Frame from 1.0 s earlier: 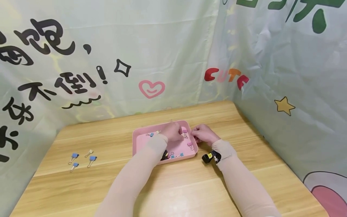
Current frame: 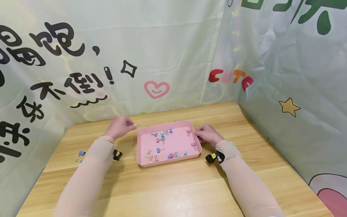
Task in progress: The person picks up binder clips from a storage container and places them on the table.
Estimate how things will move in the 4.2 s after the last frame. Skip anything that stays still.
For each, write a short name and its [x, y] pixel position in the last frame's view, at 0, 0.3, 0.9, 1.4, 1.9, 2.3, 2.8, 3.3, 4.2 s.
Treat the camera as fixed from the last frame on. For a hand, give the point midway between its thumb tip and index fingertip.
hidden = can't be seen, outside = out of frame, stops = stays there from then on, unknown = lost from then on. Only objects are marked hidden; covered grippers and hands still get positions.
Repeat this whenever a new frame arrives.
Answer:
yellow binder clip: [135, 126] [120, 132] [106, 147] [105, 147] stops
left hand: [137, 127] [121, 133] [106, 148] [104, 150] [111, 141] [129, 132] [158, 127] [177, 129] [189, 134]

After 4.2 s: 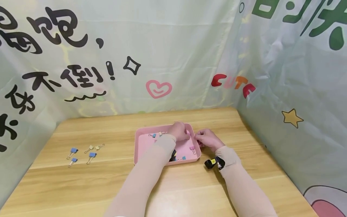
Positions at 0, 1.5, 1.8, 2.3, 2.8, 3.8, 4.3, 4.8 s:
pink binder clip: [187, 133] hidden hidden hidden hidden [90, 144] stops
left hand: [190, 137] [133, 127] [108, 136] [90, 146] [93, 143] [151, 127] [178, 134] [192, 143]

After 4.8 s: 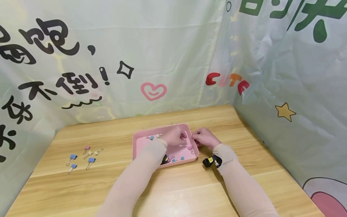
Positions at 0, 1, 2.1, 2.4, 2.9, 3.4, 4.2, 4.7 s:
pink binder clip: [190, 148] [191, 147] [163, 136] [144, 134] [106, 144] [81, 162] [75, 174] [75, 175]
left hand: [189, 142] [193, 148] [167, 140] [146, 136] [108, 146] [85, 165] [78, 176] [91, 159]

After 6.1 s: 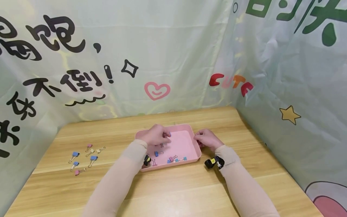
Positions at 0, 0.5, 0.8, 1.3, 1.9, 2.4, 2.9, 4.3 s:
teal binder clip: [185, 159] [185, 159] [186, 159] [187, 155] [187, 154] [186, 149] [165, 137] [107, 156]
left hand: [174, 140] [187, 153] [189, 158] [188, 154] [189, 156] [186, 151] [166, 139] [108, 159]

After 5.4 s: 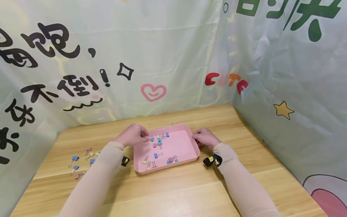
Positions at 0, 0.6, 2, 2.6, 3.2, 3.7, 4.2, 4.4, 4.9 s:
pink binder clip: [171, 159] [171, 159] [171, 153] [171, 151] [171, 147] [173, 146] [167, 139] [159, 137] [126, 136]
left hand: [151, 139] [173, 149] [176, 155] [176, 154] [175, 151] [176, 150] [170, 142] [162, 138] [127, 139]

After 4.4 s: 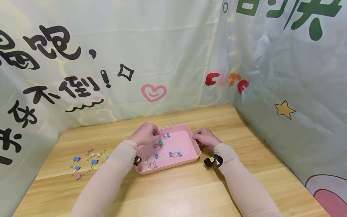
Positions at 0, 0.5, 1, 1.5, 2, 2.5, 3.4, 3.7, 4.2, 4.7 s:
pink binder clip: [159, 137] [127, 136] [107, 146] [100, 148] stops
left hand: [162, 138] [128, 140] [108, 149] [102, 152] [102, 149] [128, 135] [172, 149] [174, 152] [174, 156] [171, 151]

